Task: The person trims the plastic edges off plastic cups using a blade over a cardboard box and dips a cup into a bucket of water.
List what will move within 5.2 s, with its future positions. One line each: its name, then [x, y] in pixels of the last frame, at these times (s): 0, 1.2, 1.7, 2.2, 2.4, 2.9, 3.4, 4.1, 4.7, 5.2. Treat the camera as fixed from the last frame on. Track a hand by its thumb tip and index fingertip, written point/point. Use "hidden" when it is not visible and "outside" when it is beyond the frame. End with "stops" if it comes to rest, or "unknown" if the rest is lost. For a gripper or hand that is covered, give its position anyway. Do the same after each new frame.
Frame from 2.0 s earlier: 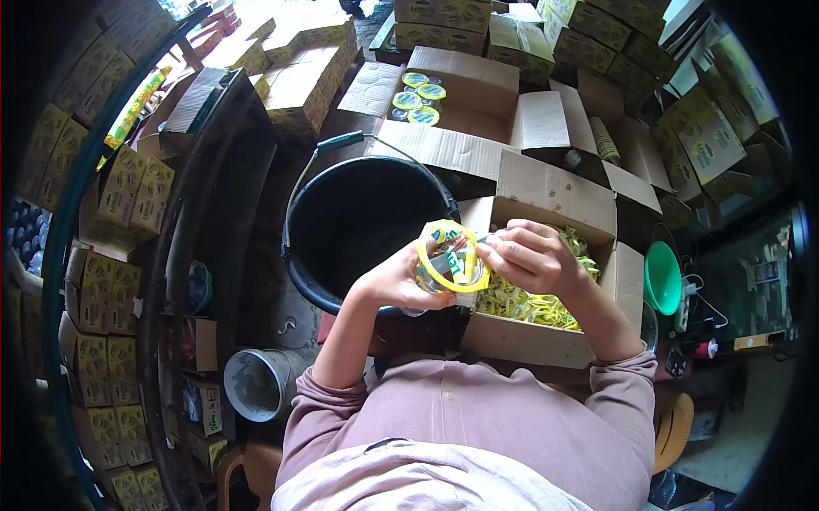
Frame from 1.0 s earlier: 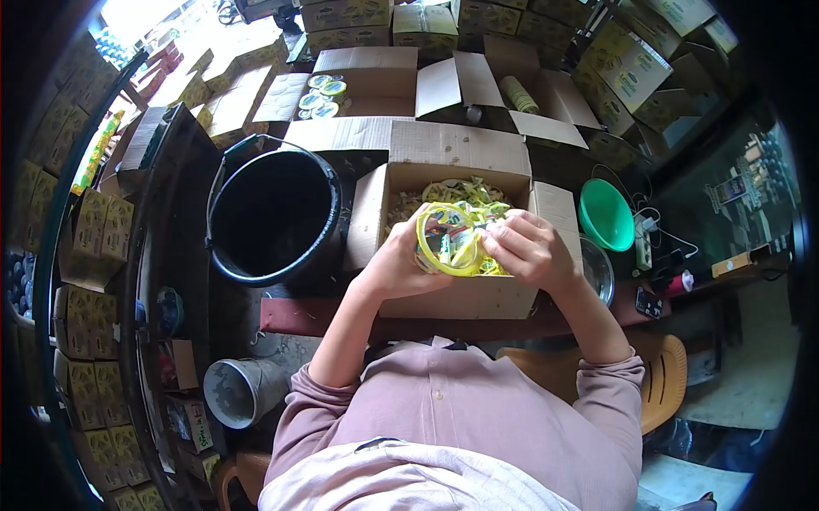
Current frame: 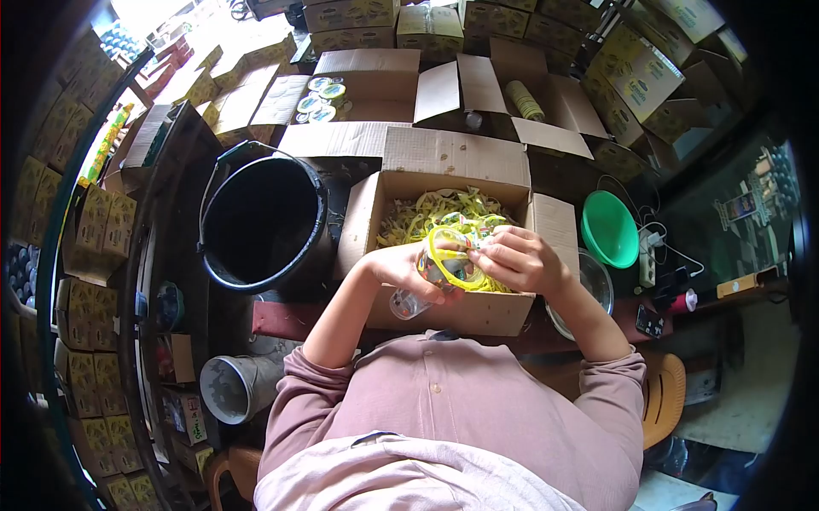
clear plastic cup with yellow rim: [443, 267] [432, 271] [450, 223] [456, 231] [457, 234] [457, 239] [449, 258] [446, 278] [436, 268] [436, 260]
small metal blade: [458, 254] [458, 245] [459, 219] [469, 225] [469, 229] [467, 231] [463, 236] [465, 245] [486, 227] [516, 246]
printed plastic film lid: [461, 250] [466, 237] [471, 225] [477, 239] [478, 243] [476, 244] [467, 251] hidden hidden hidden
left hand: [440, 303]/[465, 280] [411, 267]/[475, 279] [464, 256]/[458, 200] [466, 263]/[467, 212] [467, 266]/[471, 219] [461, 277]/[471, 225] [456, 290]/[473, 241] [433, 309]/[472, 291] [412, 314]/[464, 288] [431, 298]/[462, 247]
right hand: [485, 262]/[476, 256] [481, 249]/[482, 241] [493, 227]/[497, 227] [499, 231]/[509, 230] [496, 234]/[507, 235] [492, 238]/[502, 240] [489, 239]/[500, 241] [482, 243]/[494, 244] [510, 214]/[496, 206] [543, 247]/[526, 212]

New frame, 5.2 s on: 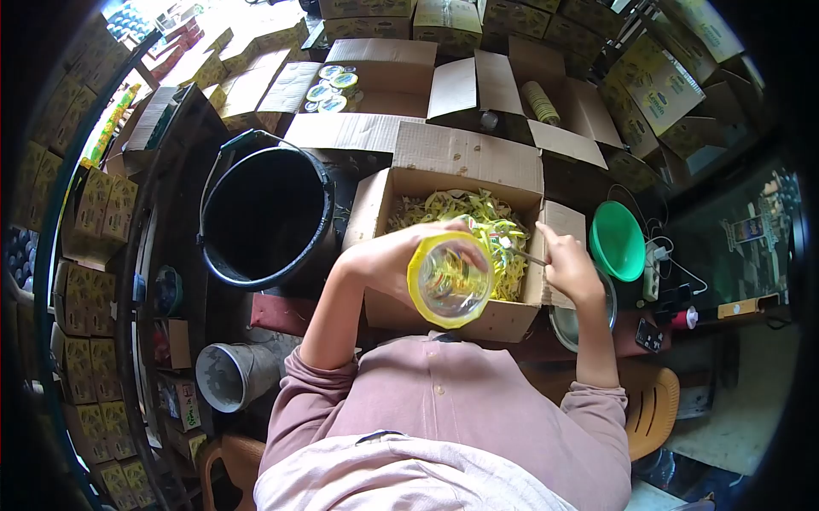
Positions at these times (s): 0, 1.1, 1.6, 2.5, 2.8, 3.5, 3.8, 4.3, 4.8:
clear plastic cup with yellow rim: [449, 276] [444, 232] [440, 229] [429, 222] [416, 207] [422, 208] [418, 201] [290, 185] [274, 199]
small metal blade: [527, 257] hidden [457, 241] [462, 245] [496, 247] [472, 240] [505, 248] [522, 297] [538, 279]
left hand: [441, 314]/[478, 265] [452, 226]/[423, 184] [447, 229]/[406, 182] [438, 218]/[386, 184] [422, 204]/[381, 170] [427, 209]/[396, 173] [428, 208]/[382, 160] [255, 183]/[279, 168] [248, 216]/[268, 188]
right hand: [555, 260]/[540, 223] [469, 246]/[474, 244] [478, 255]/[476, 246] [497, 263]/[493, 256] [531, 264]/[528, 260] [509, 254]/[506, 255] [537, 263]/[536, 257] [517, 289]/[517, 286] [541, 286]/[541, 278]

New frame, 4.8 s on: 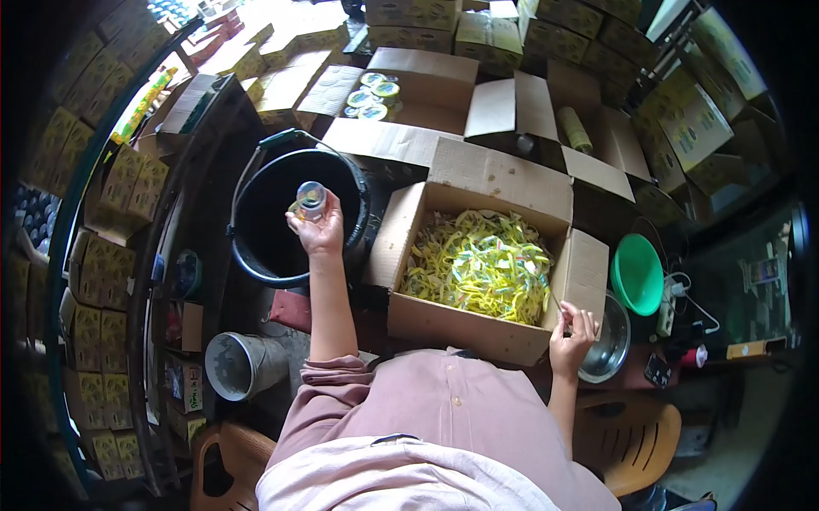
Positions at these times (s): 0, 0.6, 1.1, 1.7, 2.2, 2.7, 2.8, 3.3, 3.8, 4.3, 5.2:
clear plastic cup with yellow rim: [310, 201] [311, 209] [309, 208] [309, 209] [306, 210] [309, 210] [309, 210] [319, 195] [483, 242] [494, 250] [487, 249]
small metal blade: [559, 307] hidden hidden hidden hidden [567, 271] [566, 272] [566, 268] [557, 251] [541, 237] [533, 262]
left hand: [282, 214]/[304, 188] [294, 218]/[304, 201] [288, 218]/[300, 201] [288, 219]/[299, 203] [287, 220]/[297, 203] [287, 218]/[299, 202] [287, 218]/[300, 202] [295, 201]/[318, 180] [492, 272]/[469, 214] [495, 289]/[491, 221] [501, 279]/[475, 219]
right hand: [561, 313]/[562, 306] [556, 309]/[558, 301] [557, 295]/[558, 285] [571, 289]/[573, 281] [572, 290]/[573, 277] [558, 285]/[557, 280] [559, 284]/[558, 278] [556, 283]/[561, 265] [546, 269]/[554, 263] [532, 262]/[542, 254] [521, 280]/[533, 281]

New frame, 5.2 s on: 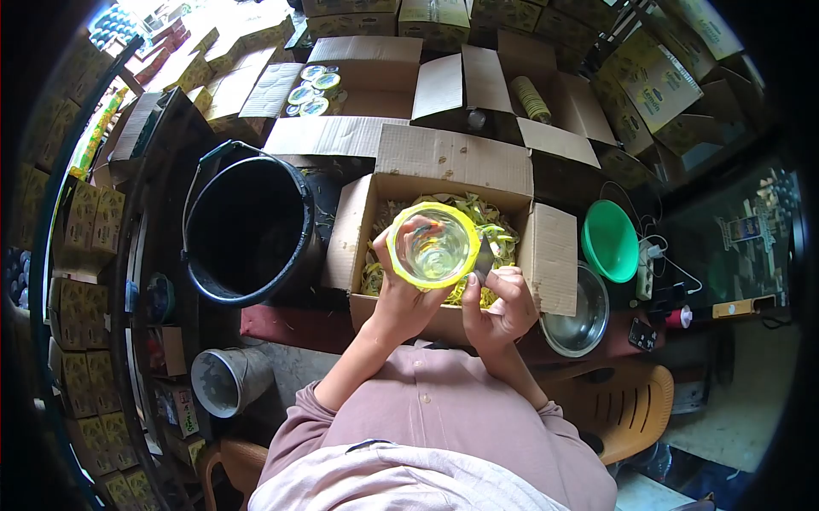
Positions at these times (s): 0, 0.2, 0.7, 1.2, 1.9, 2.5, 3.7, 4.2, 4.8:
clear plastic cup with yellow rim: [433, 247] [433, 250] [436, 247] [441, 249] [438, 246] [439, 244] [440, 252] [451, 271] [446, 265]
small metal blade: [484, 257] [485, 256] [487, 254] [494, 233] [490, 229] [484, 233] [482, 235] [483, 236] [490, 251]
left hand: [453, 275]/[413, 217] [460, 282]/[418, 221] [467, 287]/[424, 221] [467, 288]/[429, 222] [458, 286]/[426, 219] [462, 285]/[424, 219] [456, 296]/[431, 226] [456, 312]/[446, 241] [454, 304]/[444, 236]
right hand: [473, 277]/[485, 279] [473, 274]/[484, 273] [468, 272]/[484, 269] [481, 259]/[490, 250] [482, 256]/[491, 241] [483, 261]/[490, 240] [483, 264]/[488, 242] [489, 265]/[491, 241] [489, 275]/[495, 257]

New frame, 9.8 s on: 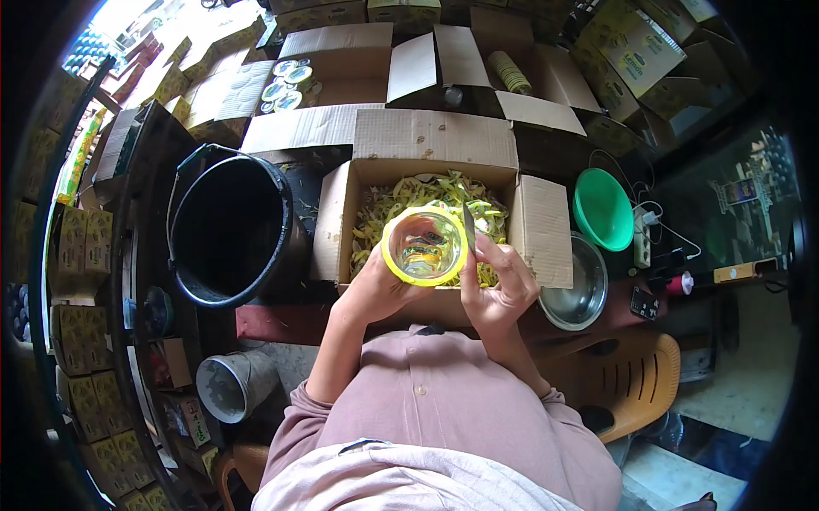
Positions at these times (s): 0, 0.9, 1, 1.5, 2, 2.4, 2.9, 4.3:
clear plastic cup with yellow rim: [425, 247] [428, 255] [427, 253] [433, 252] [437, 258] [426, 241] [432, 242] [433, 255]
left hand: [438, 282]/[423, 217] [451, 293]/[436, 224] [448, 290]/[431, 223] [453, 291]/[433, 224] [445, 296]/[435, 230] [442, 271]/[411, 215] [447, 273]/[412, 210] [447, 289]/[416, 217]

